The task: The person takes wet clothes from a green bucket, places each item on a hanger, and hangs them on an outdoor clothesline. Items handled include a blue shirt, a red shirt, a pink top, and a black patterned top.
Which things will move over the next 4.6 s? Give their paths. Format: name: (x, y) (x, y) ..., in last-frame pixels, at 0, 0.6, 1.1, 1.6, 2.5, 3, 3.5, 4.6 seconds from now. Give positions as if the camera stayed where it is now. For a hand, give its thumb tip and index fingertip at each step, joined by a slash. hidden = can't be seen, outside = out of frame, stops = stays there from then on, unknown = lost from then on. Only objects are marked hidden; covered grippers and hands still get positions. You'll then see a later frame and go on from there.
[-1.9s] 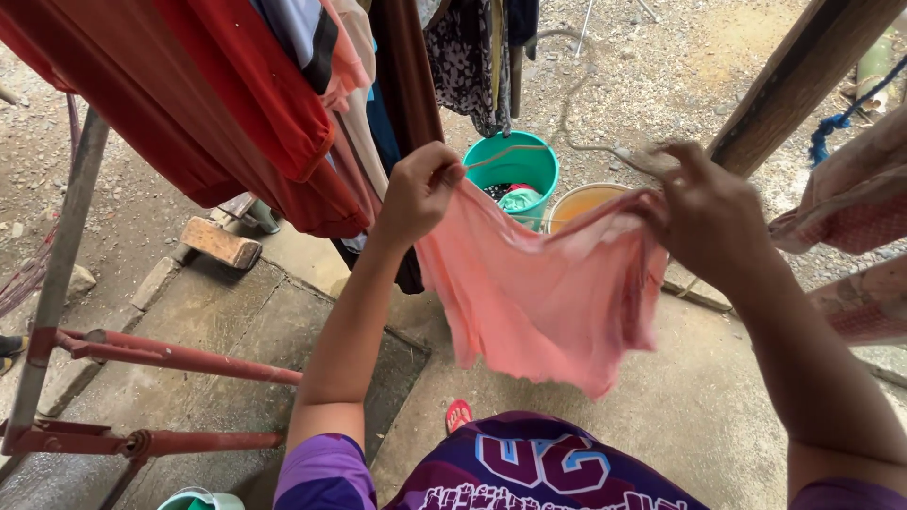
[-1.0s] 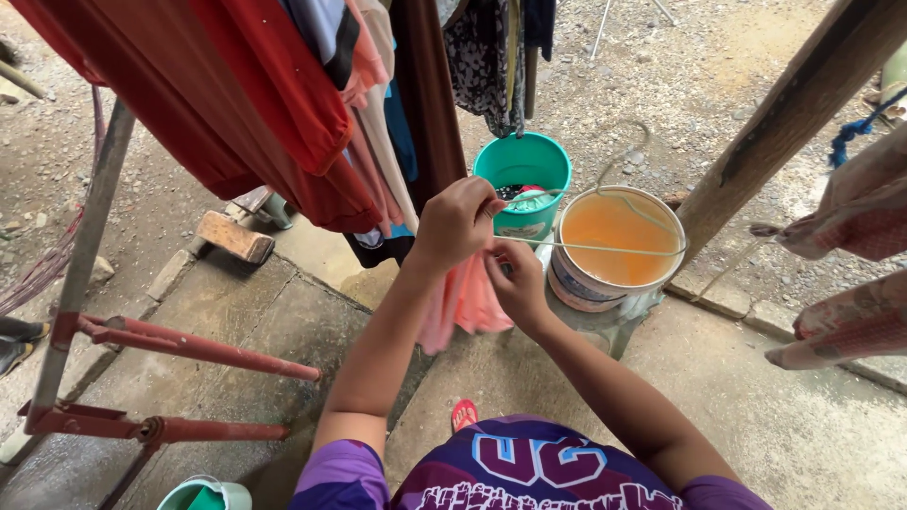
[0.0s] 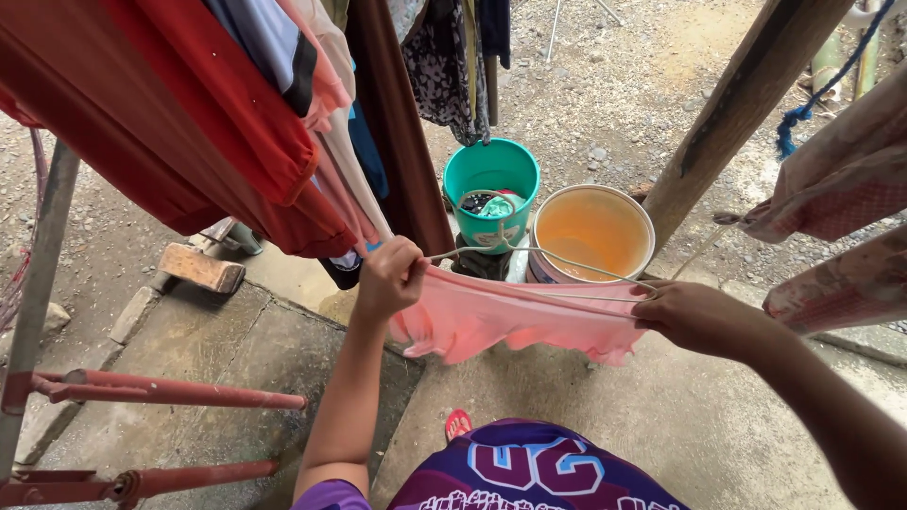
pink top: (513, 317) (570, 345) (514, 318) (536, 308) (543, 309) (534, 283) (548, 306) (318, 218)
pale green wire hanger: (531, 262) (536, 242) (526, 250) (536, 234) (564, 233) (625, 194) (574, 236) outside
left hand: (425, 253)/(415, 261) (450, 239)/(440, 247) (479, 241)/(471, 226) (430, 236)/(432, 230) (431, 281)/(423, 274) (403, 275)/(388, 274) (399, 252)/(397, 239) (28, 113)/outside
right hand: (641, 328)/(642, 326) (592, 268)/(581, 227) (606, 282)/(597, 270) (627, 277)/(619, 254) (652, 276)/(634, 273) (692, 264)/(684, 255) (638, 288)/(629, 280) (412, 25)/(384, 12)

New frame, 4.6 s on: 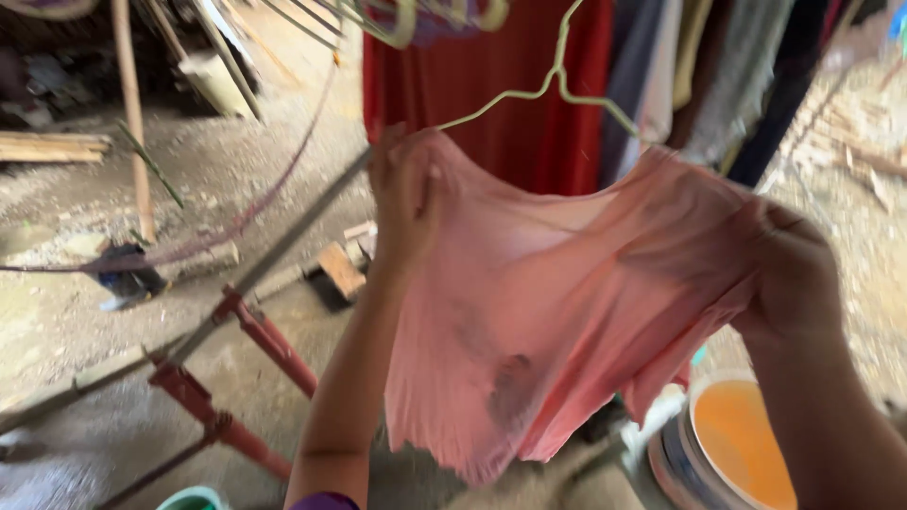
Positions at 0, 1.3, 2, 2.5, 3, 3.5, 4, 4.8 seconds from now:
pink top: (546, 305) (467, 124) (458, 105) stops
pale green wire hanger: hidden hidden hidden hidden outside outside (693, 220) (756, 360)
left hand: (439, 164)/(433, 133) outside outside outside outside (385, 76)/(396, 78) (626, 351)/(679, 372) (725, 342)/(711, 337)
right hand: (742, 216)/(712, 196) outside outside outside outside (612, 71)/(594, 52) (790, 308)/(757, 289) (755, 399)/(748, 388)

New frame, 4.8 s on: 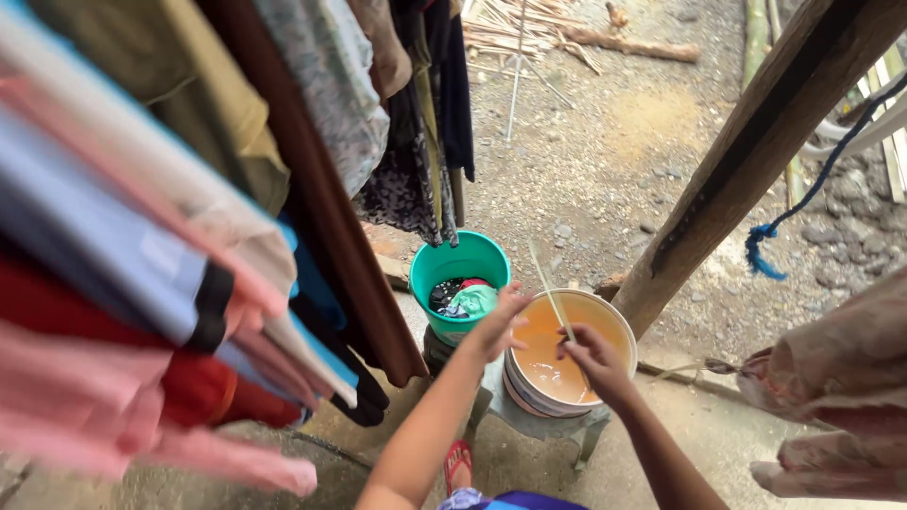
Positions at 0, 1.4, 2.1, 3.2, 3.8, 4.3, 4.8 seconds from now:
pale green wire hanger: (556, 305) (447, 331) (504, 340) (554, 437) (551, 409) (549, 415) (555, 453)
white bucket with orange inside: (567, 354) (560, 355) (582, 370) outside (587, 493) outside outside
left hand: (525, 299)/(516, 288) (454, 306)/(467, 310) (517, 321)/(524, 323) (557, 445)/(564, 440) (549, 430)/(554, 426) (548, 426)/(553, 425) (563, 444)/(565, 450)
right hand: (568, 347)/(560, 335) (580, 371)/(594, 364) (582, 375)/(580, 375) outside (604, 509)/(608, 506) outside (579, 486)/(573, 475)

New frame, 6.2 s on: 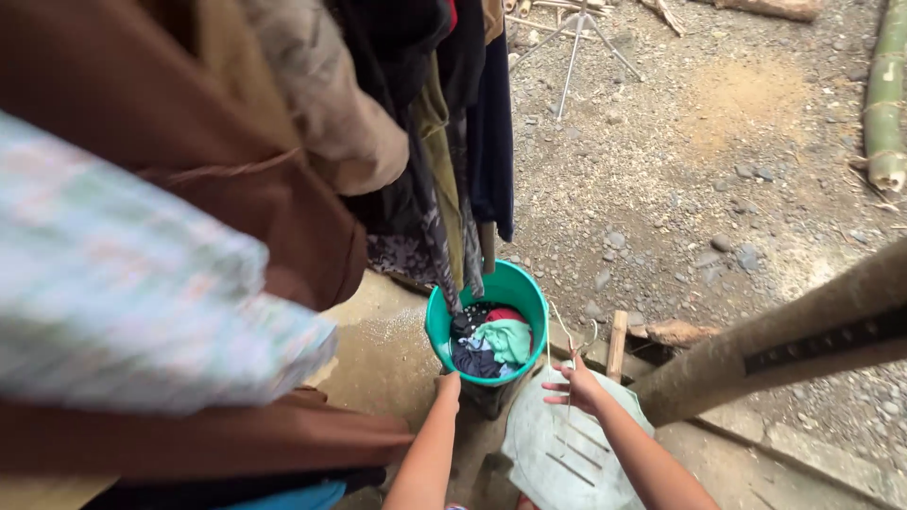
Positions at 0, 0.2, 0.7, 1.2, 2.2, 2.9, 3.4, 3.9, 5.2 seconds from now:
pale green wire hanger: (560, 371) (554, 347) (525, 327) (533, 333) (684, 497) (708, 468) (643, 478) (654, 479) outside
green plastic bucket: (488, 323) (487, 321) (491, 326) (491, 330) (633, 431) (648, 453) stops
black top with white pattern: (475, 316) (475, 316) (475, 316) (475, 316) (475, 316) (475, 316) (475, 316) (610, 399) (614, 389)
left hand: (463, 352)/(452, 356) (466, 339)/(461, 351) (459, 354)/(455, 343) (441, 345)/(435, 327) (564, 441)/(562, 398) (600, 439)/(605, 422) (613, 418)/(604, 401) (629, 391)/(627, 366) (622, 401)/(619, 381)
right hand: (560, 364)/(569, 339) (559, 332)/(561, 318) (537, 301)/(538, 309) (553, 320)/(544, 332) (724, 489)/(720, 498) (724, 509)/(719, 477) (660, 483)/(649, 458) (675, 483)/(666, 475) outside/(652, 509)

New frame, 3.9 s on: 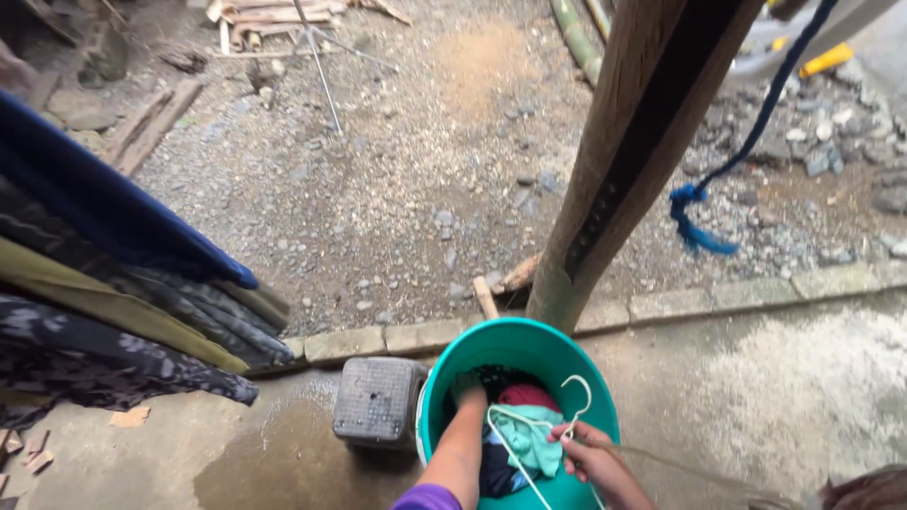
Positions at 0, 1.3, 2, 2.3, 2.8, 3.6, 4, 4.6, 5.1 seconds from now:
pale green wire hanger: (546, 446) outside (555, 408) (544, 389) (556, 395) (555, 325) (488, 329) (591, 295) (571, 372)
black top with white pattern: (492, 381) (485, 392) (482, 404) (482, 436) (491, 415) (501, 404) (495, 408) (518, 370) (489, 388)
left hand: (484, 375)/(472, 351) (463, 403)/(456, 380) (460, 437)/(447, 404) (449, 443)/(474, 438) (405, 431)/(450, 401) (473, 378)/(503, 388) (524, 360)/(529, 375) (452, 364)/(485, 354) (418, 381)/(417, 356)
right hand: (563, 437)/(553, 434) (552, 509)/(554, 485) (534, 397)/(488, 406) (528, 378)/(488, 383) (541, 362)/(518, 365) (529, 395)/(527, 351) (486, 406)/(492, 395) (569, 326)/(559, 325) (556, 366)/(533, 347)

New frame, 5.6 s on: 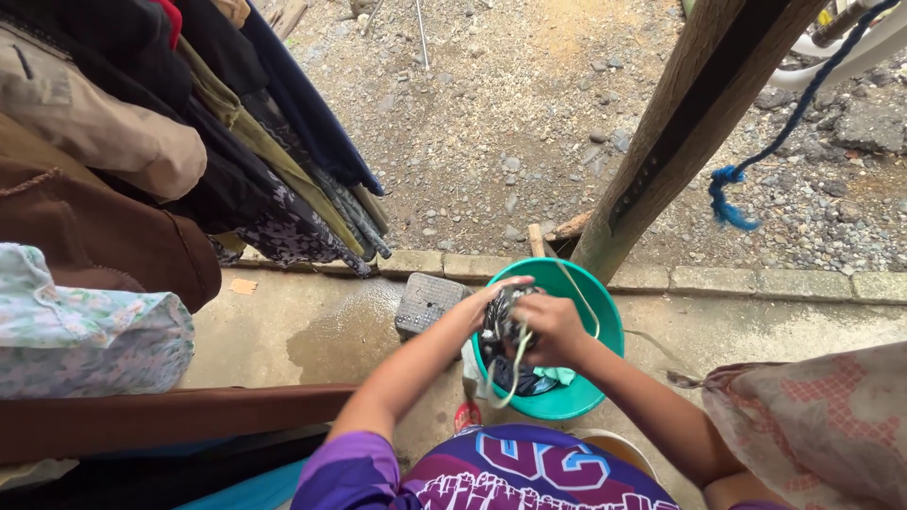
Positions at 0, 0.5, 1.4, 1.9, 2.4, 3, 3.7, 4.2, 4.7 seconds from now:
pale green wire hanger: (539, 319) (503, 283) (487, 298) (531, 335) (557, 363) (529, 470) outside outside outside
black top with white pattern: (506, 317) (501, 333) (500, 351) (502, 345) (496, 335) (479, 465) outside outside outside
left hand: (529, 278)/(543, 294) (554, 306)/(554, 307) (548, 318)/(558, 317) (541, 302)/(543, 304) (412, 304)/(453, 302) (474, 502)/(443, 453) outside outside outside
right hand: (510, 346)/(513, 318) (515, 349)/(511, 326) (506, 362)/(506, 347) (512, 365)/(512, 348) (552, 315)/(540, 295) (507, 425)/(482, 419) outside outside outside

